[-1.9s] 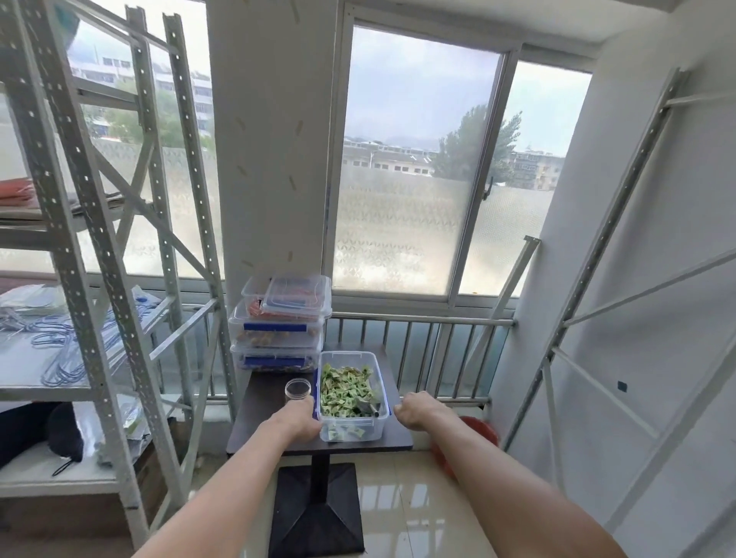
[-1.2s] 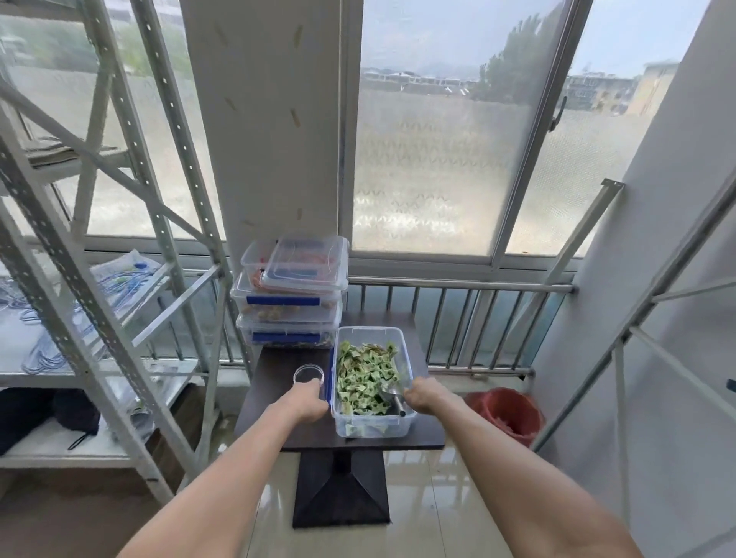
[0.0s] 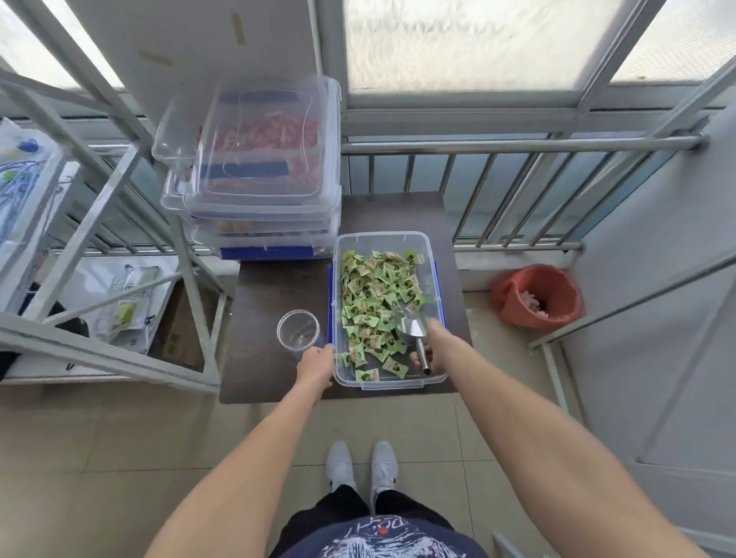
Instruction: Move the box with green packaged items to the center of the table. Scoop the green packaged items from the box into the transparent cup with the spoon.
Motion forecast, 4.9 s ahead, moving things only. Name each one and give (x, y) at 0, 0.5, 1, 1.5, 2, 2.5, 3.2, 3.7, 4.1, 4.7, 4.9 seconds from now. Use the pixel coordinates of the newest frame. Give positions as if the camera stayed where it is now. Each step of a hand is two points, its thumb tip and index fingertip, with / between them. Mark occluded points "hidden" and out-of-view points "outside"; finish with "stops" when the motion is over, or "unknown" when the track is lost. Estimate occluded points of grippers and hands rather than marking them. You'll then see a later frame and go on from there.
metal scoop: (413, 330) (426, 351) (402, 350) (367, 304) (383, 318) (378, 317) (311, 330) (314, 329) (324, 304) (398, 355) (392, 342)
left hand: (331, 349)/(335, 362) (334, 351)/(339, 366) (324, 356)/(333, 367) (328, 367)/(339, 372) (318, 364)/(331, 372) (269, 350)/(283, 355) (264, 323)/(287, 327) (267, 325)/(288, 329) (274, 349)/(292, 358) (316, 346)/(333, 357) (319, 354)/(337, 361)
right hand: (424, 317)/(420, 347) (416, 301)/(452, 346) (400, 311)/(415, 339) (370, 277)/(376, 313) (380, 299)/(379, 345) (382, 301)/(390, 348) (307, 297)/(345, 339) (283, 294)/(338, 311) (326, 273)/(354, 299) (399, 325)/(416, 363) (396, 320)/(406, 349)

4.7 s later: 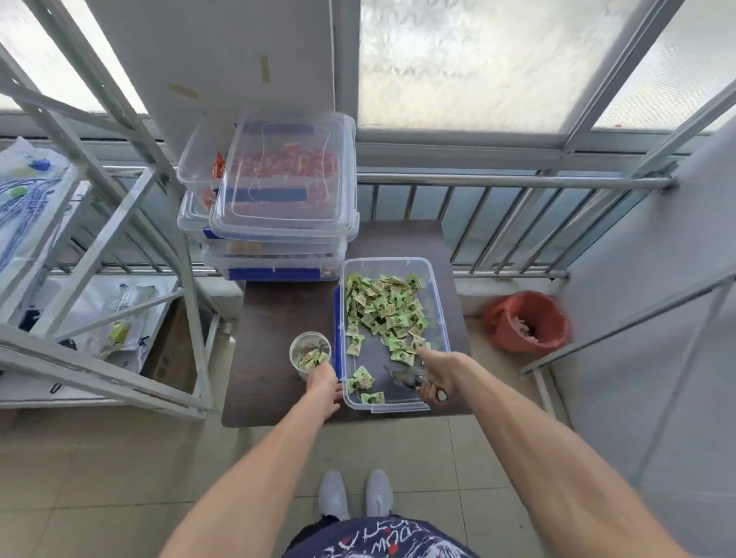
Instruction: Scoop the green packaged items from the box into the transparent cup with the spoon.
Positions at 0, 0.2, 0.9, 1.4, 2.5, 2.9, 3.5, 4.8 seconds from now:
metal scoop: (408, 375) (402, 362) (393, 313) (406, 307) (328, 347) (336, 328) (421, 372) (415, 312)
left hand: (328, 366)/(344, 377) (330, 374)/(347, 381) (334, 390)/(345, 386) (320, 397)/(329, 395) (283, 352)/(293, 348) (277, 370)/(294, 377) (317, 371)/(339, 382) (329, 383)/(343, 391)
right hand: (409, 345)/(427, 383) (406, 341)/(417, 369) (396, 302)/(391, 346) (411, 303)/(413, 344) (321, 330)/(360, 341) (335, 297)/(367, 327) (419, 345)/(425, 380) (413, 307)/(406, 340)

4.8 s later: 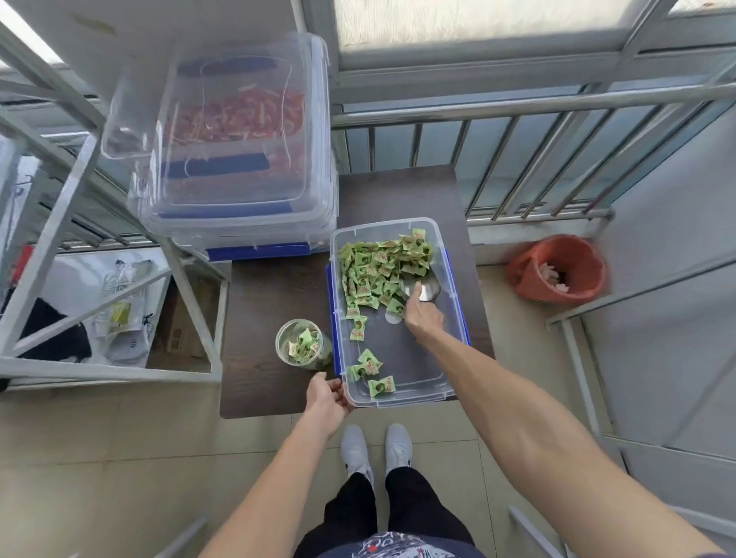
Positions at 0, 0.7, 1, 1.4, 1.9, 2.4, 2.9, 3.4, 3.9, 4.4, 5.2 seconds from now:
metal scoop: (421, 288) (425, 300) (423, 301) (374, 322) (310, 359) (303, 361) (408, 401) (403, 389) (364, 343) (360, 296) (382, 304)
left hand: (326, 374)/(341, 382) (330, 377)/(345, 384) (329, 374)/(343, 384) (274, 363)/(283, 357) (270, 352)/(283, 345) (272, 355)/(280, 352) (325, 385)/(341, 385) (329, 370)/(343, 378) (332, 374)/(346, 382) (324, 375)/(336, 380) (281, 377)/(291, 374)
right hand: (418, 284)/(412, 319) (412, 304)/(417, 340) (416, 313)/(424, 351) (380, 333)/(412, 363) (319, 377)/(367, 385) (317, 370)/(333, 363) (418, 379)/(441, 400) (403, 362)/(418, 386) (383, 347)/(384, 356) (371, 303)/(369, 325) (400, 315)/(405, 349)

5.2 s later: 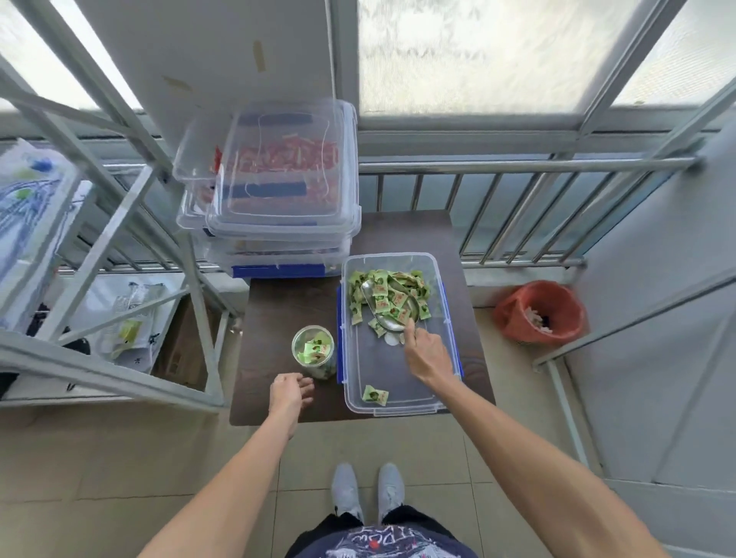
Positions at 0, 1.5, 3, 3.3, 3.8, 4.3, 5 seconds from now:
metal scoop: (393, 311) (344, 339) (391, 300) (394, 317) (373, 316) (323, 348) (328, 341)
left hand: (296, 379)/(304, 378) (293, 369)/(307, 367) (329, 381)/(346, 393) (329, 380)/(348, 392) (281, 362)/(294, 363) (281, 344)/(300, 340) (280, 342)/(304, 344)
right hand: (409, 320)/(411, 351) (361, 318)/(379, 328) (389, 293)/(381, 330) (396, 315)/(397, 353) (384, 316)/(395, 352) (332, 323)/(371, 358) (312, 313)/(358, 324)

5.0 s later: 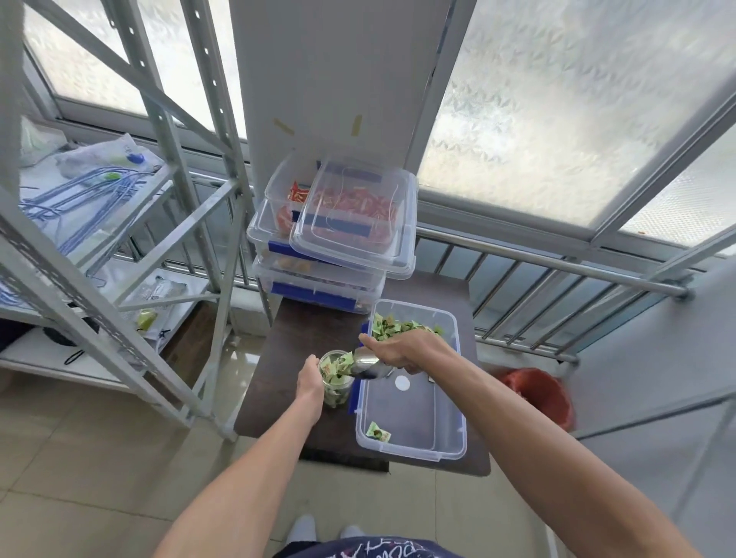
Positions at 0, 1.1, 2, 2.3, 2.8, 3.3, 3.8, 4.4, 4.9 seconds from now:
metal scoop: (368, 364) (436, 386) (425, 360) (431, 358) (427, 353) (404, 368) (419, 392) (393, 366) (353, 360)
left hand: (314, 357)/(334, 365) (351, 401)/(363, 414) (337, 408)/(347, 419) (338, 405)/(353, 419) (313, 391)/(324, 396) (311, 375)/(321, 374) (311, 377)/(319, 376) (312, 375)/(321, 375) (314, 370)/(328, 368)
right hand: (364, 333)/(393, 356) (441, 381)/(443, 407) (424, 354)/(420, 386) (433, 363)/(432, 393) (430, 363)/(445, 394) (410, 379)/(434, 405) (418, 394)/(430, 437) (400, 375)/(428, 404) (346, 373)/(364, 357)

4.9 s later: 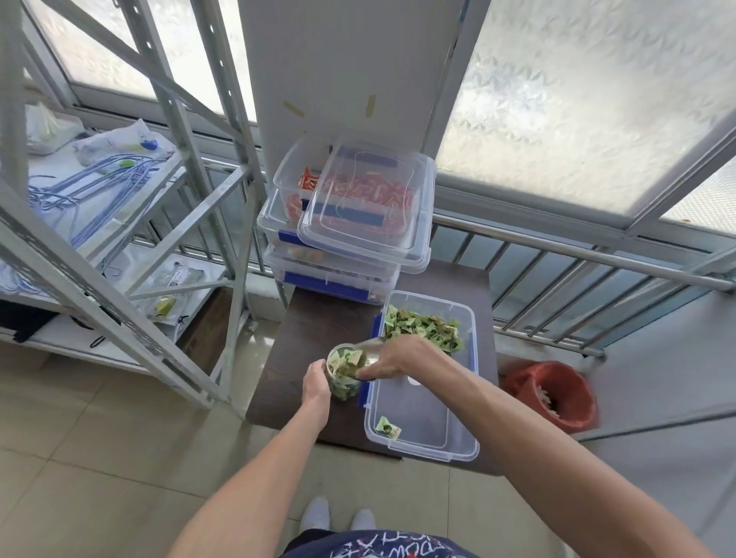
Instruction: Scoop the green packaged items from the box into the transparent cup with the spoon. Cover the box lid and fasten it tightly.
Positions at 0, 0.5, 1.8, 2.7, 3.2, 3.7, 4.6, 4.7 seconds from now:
metal scoop: (363, 357) (355, 363) (439, 397) (441, 390) stops
clear plastic box lid: (368, 206) (368, 206) (368, 206) (368, 206) (368, 206) (374, 201) (444, 208) (461, 228)
left hand: (324, 365)/(338, 364) (325, 365)/(338, 364) (331, 376)/(341, 394) (381, 383)/(389, 406) (394, 347)/(394, 365) (331, 222)/(334, 221) (398, 196)/(396, 192) (423, 225)/(413, 210)
right hand: (355, 371)/(375, 354) (372, 402)/(386, 375) (435, 419)/(438, 430) (457, 422)/(458, 423) (438, 388)/(443, 397) (435, 256)/(434, 263) (519, 214)/(499, 220) (535, 243)/(516, 244)

